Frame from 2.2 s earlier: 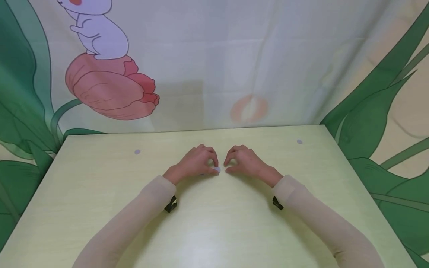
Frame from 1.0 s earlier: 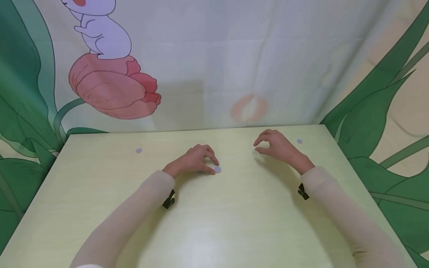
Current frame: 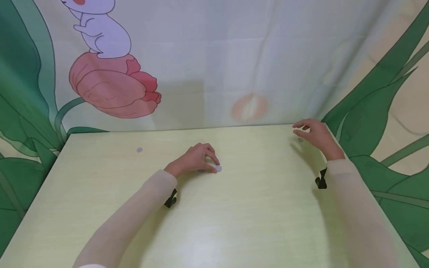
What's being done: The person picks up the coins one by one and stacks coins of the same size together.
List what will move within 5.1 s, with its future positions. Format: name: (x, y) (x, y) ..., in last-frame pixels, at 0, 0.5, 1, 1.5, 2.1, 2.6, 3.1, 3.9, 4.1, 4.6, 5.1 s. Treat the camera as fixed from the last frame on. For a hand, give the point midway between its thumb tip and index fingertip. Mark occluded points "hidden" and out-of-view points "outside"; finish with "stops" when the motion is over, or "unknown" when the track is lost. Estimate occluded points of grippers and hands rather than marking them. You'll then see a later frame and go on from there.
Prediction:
right hand: (280, 131) (283, 133) (286, 135) (287, 137) (286, 138) (286, 138) (286, 139) (285, 140) (286, 139) (286, 138) (286, 135)

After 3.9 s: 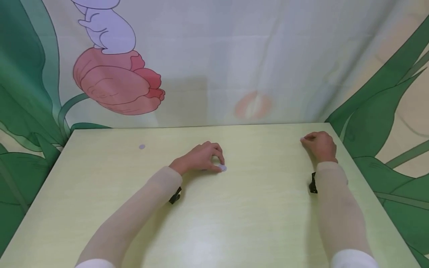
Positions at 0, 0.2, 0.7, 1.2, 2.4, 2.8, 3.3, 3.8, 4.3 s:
small silver coin: (302, 139) (303, 139) (303, 138) (303, 136) (297, 134) (293, 135) (290, 135) (290, 135) (285, 137)
right hand: (289, 139) (289, 139) (290, 138) (290, 135) (284, 134) (281, 135) (278, 135) (277, 135) (273, 137)

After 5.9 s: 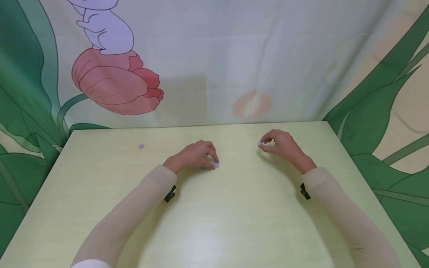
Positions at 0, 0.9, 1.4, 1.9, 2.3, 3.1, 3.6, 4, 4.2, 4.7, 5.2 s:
small silver coin: (259, 144) (244, 155) (237, 158) (233, 162) (229, 164) stops
left hand: (212, 163) (212, 163) (212, 163) (212, 163) (212, 163) (212, 161) (193, 147) (157, 143) (147, 143) (140, 143) (143, 145)
right hand: (251, 144) (237, 154) (230, 157) (226, 160) stops

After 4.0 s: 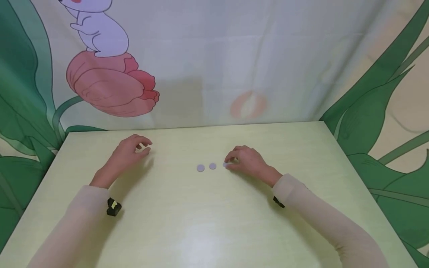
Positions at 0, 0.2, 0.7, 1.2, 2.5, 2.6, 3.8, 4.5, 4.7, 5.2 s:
left hand: (154, 145) (143, 145) (137, 145) (140, 147) (142, 147) (142, 147) (144, 148) (141, 142) (142, 141) (147, 141)

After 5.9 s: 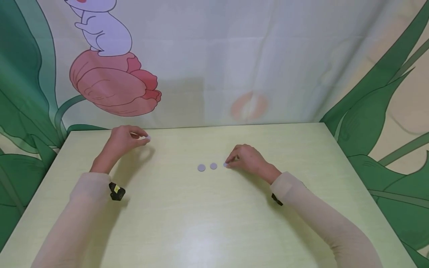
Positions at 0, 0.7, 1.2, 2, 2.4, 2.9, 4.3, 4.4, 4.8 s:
small silver coin: (148, 138) (154, 137) (159, 138) (162, 138) (166, 140) (176, 141) (190, 141) (192, 141) (196, 143)
left hand: (152, 138) (156, 138) (162, 139) (163, 140) (168, 140) (177, 141) (189, 142) (190, 142) (194, 143)

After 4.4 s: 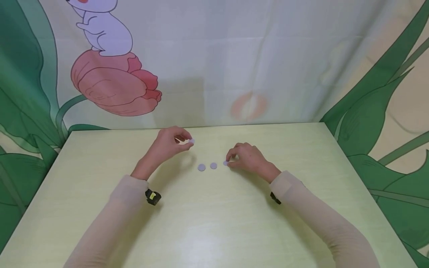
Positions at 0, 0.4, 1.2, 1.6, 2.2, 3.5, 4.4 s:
small silver coin: (192, 141) (196, 143) (205, 145) (212, 144) (215, 147) (223, 149) (224, 155)
left hand: (190, 142) (194, 142) (203, 144) (208, 144) (211, 145) (218, 149) (220, 153)

